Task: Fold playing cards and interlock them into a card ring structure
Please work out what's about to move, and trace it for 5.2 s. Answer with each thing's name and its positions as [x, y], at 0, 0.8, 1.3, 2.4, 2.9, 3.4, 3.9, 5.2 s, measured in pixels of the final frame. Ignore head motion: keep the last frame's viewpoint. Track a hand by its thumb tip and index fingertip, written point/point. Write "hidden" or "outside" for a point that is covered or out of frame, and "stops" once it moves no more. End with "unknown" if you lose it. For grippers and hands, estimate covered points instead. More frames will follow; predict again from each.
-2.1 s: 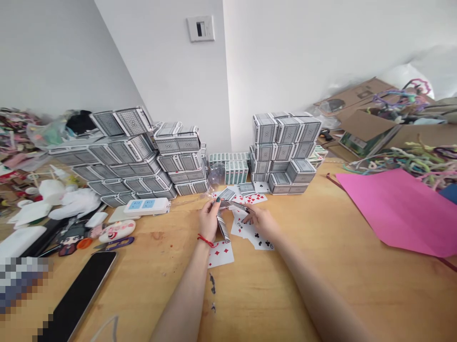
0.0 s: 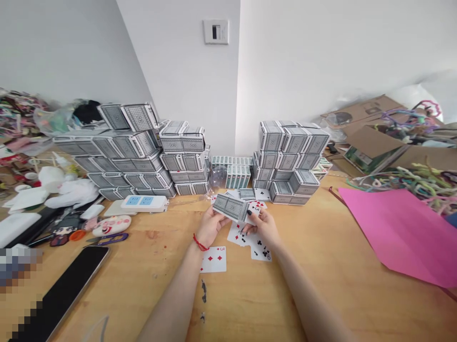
chain of interlocked playing cards: [231, 208] [235, 233] [232, 266] [237, 269] [224, 269] [223, 270] [224, 272] [232, 267]
left hand: [228, 213]/[227, 205] [232, 226]/[239, 222] [240, 220]/[237, 207] [236, 218]/[237, 215] [231, 217]/[237, 216] [231, 220]/[237, 221] [238, 216]/[238, 210] [229, 208]/[232, 203]
right hand: [249, 211]/[250, 212] [253, 210]/[253, 209] [247, 214]/[246, 208] [245, 218]/[245, 213] [251, 215]/[244, 213] [243, 217]/[240, 224] [241, 219]/[234, 222] [240, 223]/[237, 211]

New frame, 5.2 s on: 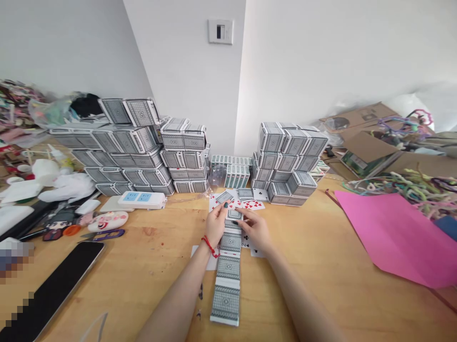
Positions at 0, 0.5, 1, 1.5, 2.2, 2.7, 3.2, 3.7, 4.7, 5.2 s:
chain of interlocked playing cards: [229, 265] [229, 260] [219, 254] [217, 248] [216, 245] [217, 248] [217, 249] [214, 251] [212, 251] [211, 254]
folded playing card: [245, 193] [245, 193] [245, 193] [245, 193] [242, 194] [243, 195] [241, 200] [235, 204] stops
left hand: [228, 207]/[231, 202] [239, 215]/[242, 202] [218, 202]/[224, 203] [216, 199]/[219, 200] [218, 199]/[222, 200] [219, 200]/[223, 200] [220, 201]/[222, 203] stops
right hand: [238, 222]/[236, 210] [248, 211]/[242, 215] [261, 207]/[255, 203] [252, 211]/[249, 207] [243, 203]/[245, 193] [240, 203]/[247, 191] [245, 206]/[248, 196] [242, 207]/[245, 206] [244, 204]/[244, 209] [240, 210]/[241, 208]

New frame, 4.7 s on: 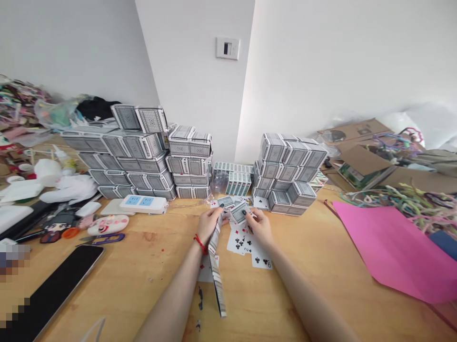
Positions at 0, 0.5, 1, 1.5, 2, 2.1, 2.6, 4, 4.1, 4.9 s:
chain of interlocked playing cards: [214, 258] [212, 261] [212, 262] [212, 262] [212, 262] [210, 262] [213, 262] [214, 263] [214, 263] [223, 261]
right hand: [246, 212]/[246, 217] [241, 218]/[243, 216] [242, 219]/[243, 217] [243, 220]/[242, 217] [242, 220]/[240, 217] [242, 221]/[240, 217] [242, 221]/[240, 217] [240, 222]/[235, 220] [240, 222]/[234, 219] [233, 226]/[229, 220]

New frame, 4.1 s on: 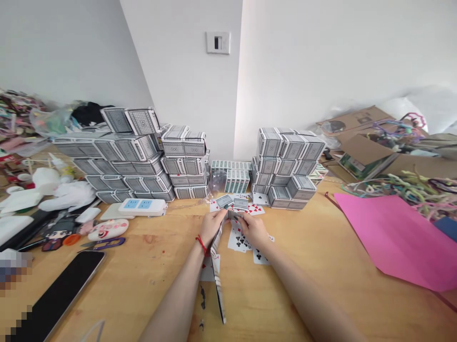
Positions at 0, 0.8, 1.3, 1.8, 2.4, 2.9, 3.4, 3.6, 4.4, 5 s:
chain of interlocked playing cards: [216, 262] [224, 260] [224, 257] [224, 256] [223, 255] [220, 256] stops
folded playing card: [260, 199] [260, 199] [260, 199] [257, 198] [252, 207] [249, 209] [244, 211] [242, 210] [237, 212] [235, 212]
left hand: [229, 210]/[233, 212] [229, 212]/[233, 209] [226, 209]/[229, 208] [225, 209]/[228, 206] stops
right hand: [239, 219]/[234, 217] [232, 224]/[229, 218] [247, 216]/[247, 203] [247, 213]/[247, 210] [257, 209]/[254, 196] [254, 216]/[243, 205] [247, 214]/[248, 219] [246, 214]/[246, 220] stops

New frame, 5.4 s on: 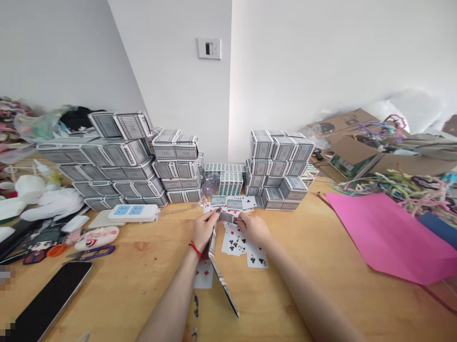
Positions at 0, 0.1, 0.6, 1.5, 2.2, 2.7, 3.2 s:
right hand: [239, 221]/[240, 224] [241, 223]/[239, 221] [242, 216]/[239, 218] [242, 218]/[240, 221] [240, 223]/[233, 220] [238, 224]/[233, 214] [235, 224]/[232, 214]

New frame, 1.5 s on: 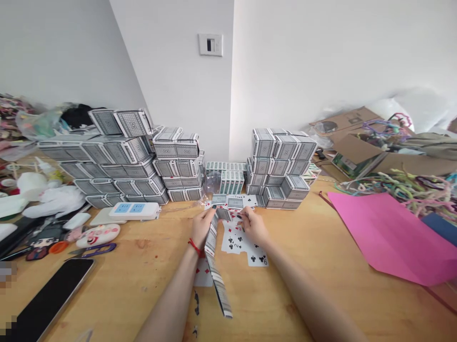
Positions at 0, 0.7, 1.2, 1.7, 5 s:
chain of interlocked playing cards: [211, 259] [210, 260] [211, 261] [211, 262] [196, 262]
left hand: [218, 210]/[220, 209] [217, 209]/[220, 208] [218, 210]/[221, 212] [219, 211]/[222, 208] [229, 228]/[230, 215]
right hand: [243, 217]/[241, 219] [240, 222]/[234, 218] [238, 223]/[234, 212] [236, 223]/[232, 213] [245, 210]/[239, 208]

